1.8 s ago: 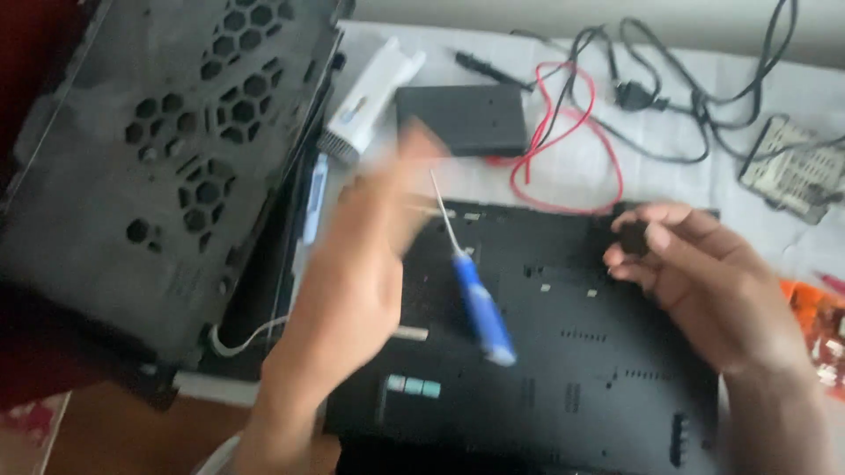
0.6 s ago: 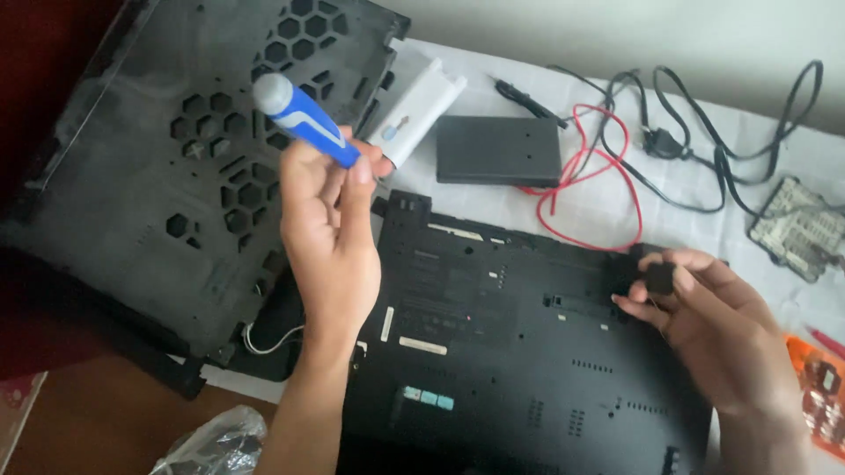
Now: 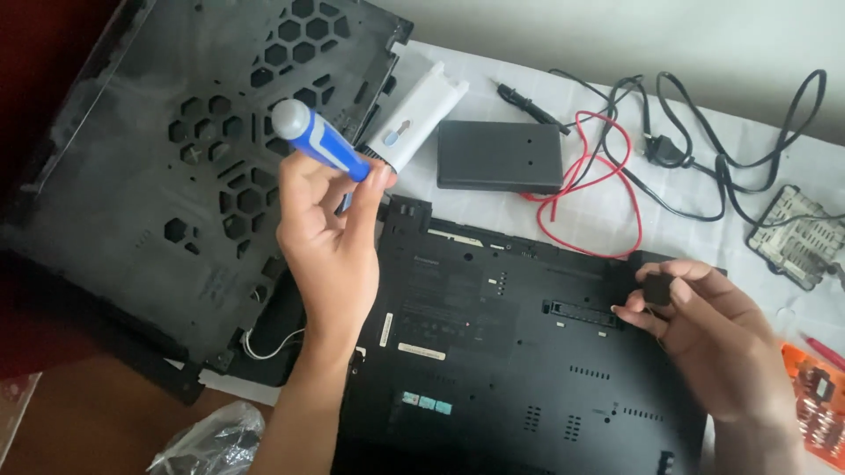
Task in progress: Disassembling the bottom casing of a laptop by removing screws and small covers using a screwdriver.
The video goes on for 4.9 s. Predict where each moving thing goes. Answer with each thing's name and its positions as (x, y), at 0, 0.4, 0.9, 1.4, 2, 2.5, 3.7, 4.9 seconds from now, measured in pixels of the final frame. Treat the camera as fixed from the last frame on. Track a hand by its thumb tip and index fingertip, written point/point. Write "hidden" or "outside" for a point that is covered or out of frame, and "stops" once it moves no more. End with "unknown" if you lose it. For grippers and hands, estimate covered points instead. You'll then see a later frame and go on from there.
blue and grey screwdriver: (326, 144) (337, 134) (321, 182) (354, 188) (280, 314) (260, 321) (262, 323) (651, 207)
small black speaker with thin wire: (656, 289) (655, 290) (649, 285) (580, 264) (440, 209) (394, 184) (408, 162) outside
left hand: (375, 174)/(349, 157) (380, 173)/(363, 118) (407, 169)/(374, 172) (420, 171)/(401, 187) (339, 251)/(351, 250) (321, 252)/(342, 254) (320, 256)/(345, 257) (667, 238)/(649, 221)
right hand: (678, 290)/(662, 274) (677, 291)/(659, 277) (672, 291)/(653, 269) (586, 287)/(578, 262) (448, 216)/(433, 187) (396, 189)/(388, 163) (413, 177)/(399, 151) outside

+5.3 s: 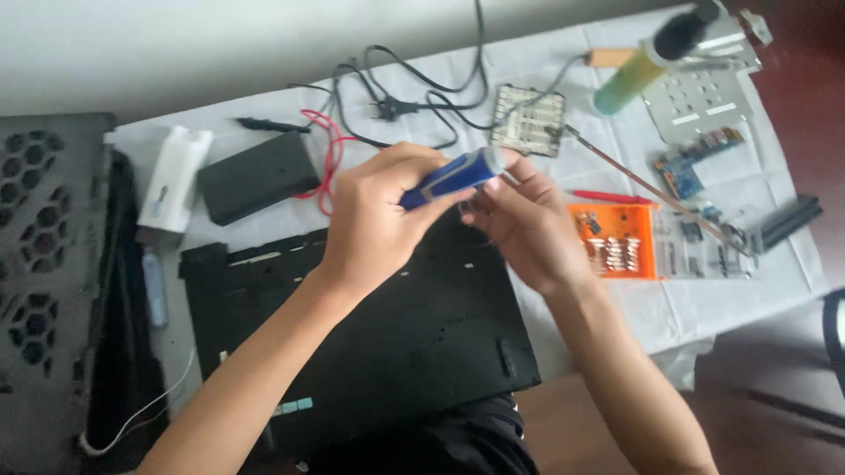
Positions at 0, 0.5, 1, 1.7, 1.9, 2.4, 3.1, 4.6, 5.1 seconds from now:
blue and grey screwdriver: (446, 181) (611, 202) (568, 129) (363, 136) (384, 156) (372, 142) (252, 211) (164, 367) (176, 354)
small black speaker with thin wire: (485, 157) (448, 178) (425, 177) (397, 175) (397, 175) (402, 174) hidden (589, 126) (589, 126)
small black speaker with thin wire: (377, 184) (377, 184) (377, 184) (377, 184) (385, 187) (413, 195) (559, 136) (548, 137) (548, 137)
left hand: (476, 184)/(458, 178) (584, 217)/(573, 205) (548, 153)/(535, 164) (374, 159)/(367, 162) (384, 174)/(377, 174) (386, 155)/(389, 152) (289, 222)/(305, 202) (188, 378)/(197, 330) (194, 372)/(209, 323)
right hand: (488, 185)/(481, 162) (497, 180)/(502, 158) (494, 179)/(491, 166) (451, 158)/(448, 144) (455, 154)/(449, 145) (423, 143)/(414, 123) (686, 57)/(682, 54) (534, 275)/(495, 235) (531, 286)/(501, 240)

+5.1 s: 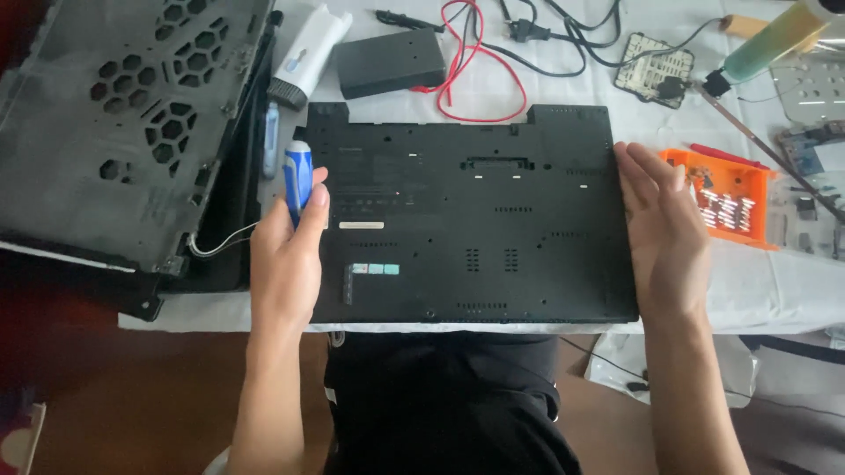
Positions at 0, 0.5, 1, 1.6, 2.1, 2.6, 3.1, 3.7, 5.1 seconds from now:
blue and grey screwdriver: (298, 179) (311, 181) (467, 293) (461, 280) (464, 281) (482, 345) (447, 280) (301, 170) (309, 173)
left hand: (319, 190)/(324, 171) (334, 195)/(317, 199) (476, 341)/(443, 287) (474, 336)/(437, 271) (477, 333)/(436, 269) (494, 327)/(442, 315) (474, 298)/(431, 260) (349, 178)/(318, 204) (348, 182)/(313, 190)
right hand: (673, 178)/(631, 148) (661, 188)/(636, 159) (565, 328)/(565, 273) (555, 331)/(603, 219) (626, 290)/(615, 221) (647, 269)/(629, 218) (629, 127)/(631, 108) (630, 137)/(627, 98) (545, 57)/(561, 111)

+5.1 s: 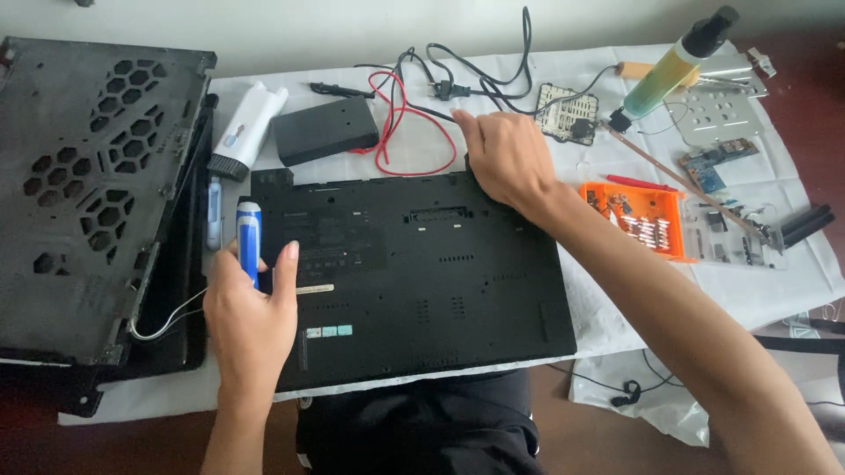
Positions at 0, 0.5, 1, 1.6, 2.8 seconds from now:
left hand: (287, 247)/(255, 258) (284, 248)/(259, 270) (274, 247)/(266, 275) (292, 251)/(266, 273) (294, 251)/(267, 268)
right hand: (460, 115)/(484, 159) (571, 143)/(554, 140) (583, 196)/(554, 166) (576, 230)/(557, 228) (525, 215)/(552, 202)

